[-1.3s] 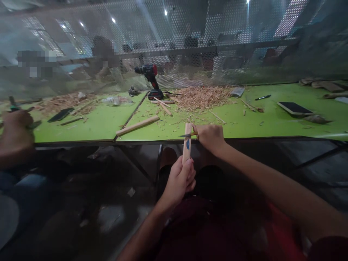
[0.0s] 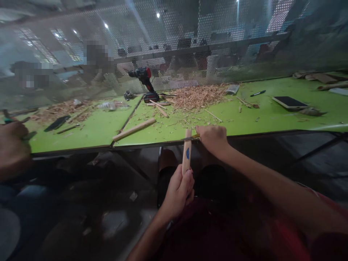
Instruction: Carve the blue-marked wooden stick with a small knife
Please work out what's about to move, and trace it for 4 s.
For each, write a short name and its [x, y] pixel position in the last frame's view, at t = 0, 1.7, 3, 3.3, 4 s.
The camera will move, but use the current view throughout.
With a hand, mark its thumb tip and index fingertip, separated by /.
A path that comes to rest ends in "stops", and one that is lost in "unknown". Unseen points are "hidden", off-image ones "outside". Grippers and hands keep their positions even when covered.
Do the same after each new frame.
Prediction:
blue-marked wooden stick: [187, 154] [171, 149] [171, 154] [175, 154] [179, 155]
small yellow-handled knife: [196, 136] hidden [180, 145] [185, 139] [192, 113]
left hand: [193, 169]/[192, 177] [179, 160]/[177, 168] [180, 165]/[177, 174] [182, 169]/[181, 176] [181, 168]/[178, 178]

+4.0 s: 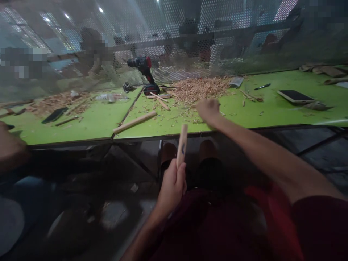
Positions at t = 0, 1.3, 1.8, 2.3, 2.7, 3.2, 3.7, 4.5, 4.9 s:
blue-marked wooden stick: [182, 149] [182, 149] [184, 151] [186, 156] [182, 151] [177, 154] [178, 165] [182, 172] [181, 170]
small yellow-handled knife: [194, 107] hidden [193, 142] [211, 103] [212, 122] [218, 160] [230, 161] [219, 162] [205, 165]
left hand: [184, 161]/[181, 171] [184, 165]/[184, 170] [188, 165]/[187, 174] [189, 167]/[186, 176] [184, 161]/[188, 167] [185, 162]/[185, 152] [181, 166]/[184, 164] [183, 171]/[187, 163] [184, 169]/[182, 158]

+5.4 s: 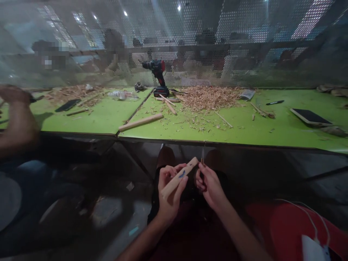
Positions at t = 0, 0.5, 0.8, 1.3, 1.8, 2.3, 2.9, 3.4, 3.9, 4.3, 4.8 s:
blue-marked wooden stick: [180, 178] [192, 174] [184, 163] [183, 160] [184, 158] [184, 157] [188, 161] [188, 162] [186, 161] [183, 163] [190, 164]
small yellow-handled knife: [202, 161] [201, 145] [197, 148] [188, 171] [189, 171] [190, 169] [191, 173] [191, 172] [192, 170] [194, 169] [194, 176]
left hand: [185, 177]/[177, 176] [190, 180]/[194, 176] [187, 171]/[189, 167] [190, 173]/[189, 172] [191, 172]/[188, 174] [192, 170]/[187, 175] [194, 174]/[189, 179] [197, 173]/[193, 176] [197, 171]/[192, 176] [197, 170]/[190, 177] [198, 175]/[193, 177]
right hand: [198, 164]/[197, 170] [193, 151]/[192, 152] [200, 156]/[192, 149] [197, 176]/[189, 167] [197, 176]/[192, 169] [199, 175]/[195, 167] [199, 177]/[195, 169] [200, 176]/[197, 169] [199, 176]/[198, 169] [198, 178]/[198, 170] [200, 178]/[198, 172]

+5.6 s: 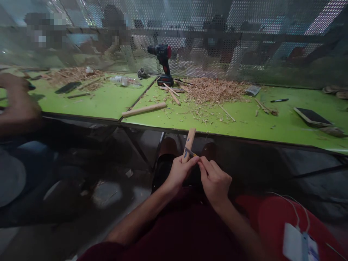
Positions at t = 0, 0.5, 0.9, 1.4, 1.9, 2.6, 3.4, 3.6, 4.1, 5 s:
blue-marked wooden stick: [188, 150] [194, 149] [194, 152] [195, 152] [198, 152] [198, 156] [200, 159] [199, 156] [195, 158] [197, 160]
small yellow-handled knife: [196, 157] [197, 160] [198, 159] [200, 159] [203, 158] [212, 156] [212, 154] [211, 150] [249, 140] [206, 164]
left hand: [200, 156]/[191, 163] [201, 159]/[193, 166] [201, 160]/[189, 168] [201, 163]/[190, 168] [204, 163]/[193, 168] [204, 172]/[194, 173] [208, 173]/[195, 175] [206, 172]/[194, 173] [200, 178]/[187, 181] [202, 174]/[200, 176]
right hand: [200, 162]/[200, 157] [203, 164]/[200, 159] [203, 162]/[201, 157] [205, 161]/[204, 157] [209, 160]/[208, 156] [216, 161]/[212, 157] [219, 156]/[216, 152] [218, 154]/[215, 149] [250, 144]/[245, 141] [214, 168]/[211, 163]

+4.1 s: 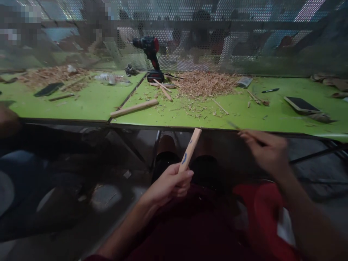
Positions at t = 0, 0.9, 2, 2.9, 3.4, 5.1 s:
blue-marked wooden stick: [189, 154] [192, 155] [192, 157] [184, 159] [183, 156] hidden
small yellow-handled knife: [241, 131] [200, 159] [203, 156] [241, 124] [192, 157] [196, 154]
left hand: [194, 173]/[182, 178] [197, 169]/[195, 172] [196, 171]/[193, 175] [192, 175]/[181, 181] [185, 166]/[184, 174] unknown
right hand: [242, 136]/[238, 133] [208, 162]/[205, 157] [210, 157]/[209, 152] [245, 129]/[241, 125] [198, 158]/[193, 151] [202, 156]/[198, 149]

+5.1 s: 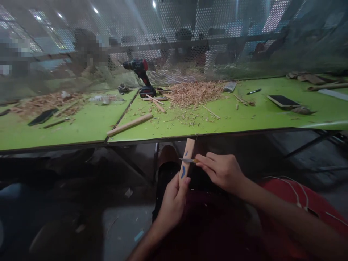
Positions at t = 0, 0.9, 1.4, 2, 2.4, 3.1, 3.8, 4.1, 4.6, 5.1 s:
blue-marked wooden stick: hidden [187, 170] [190, 176] [182, 169] [189, 168] [188, 166] [195, 181] [162, 165] [157, 167] [158, 164]
small yellow-handled knife: [194, 161] [189, 178] [219, 122] [194, 161] [196, 170] [195, 163] [210, 123] [222, 124] [195, 182] [192, 187]
right hand: [201, 161]/[196, 155] [197, 175]/[192, 168] [217, 131]/[212, 128] [200, 157]/[195, 153] [201, 170]/[196, 164] [202, 163]/[197, 158] [210, 128]/[208, 126] [221, 122]/[211, 127] [196, 187]/[197, 191] [193, 189]/[189, 190]

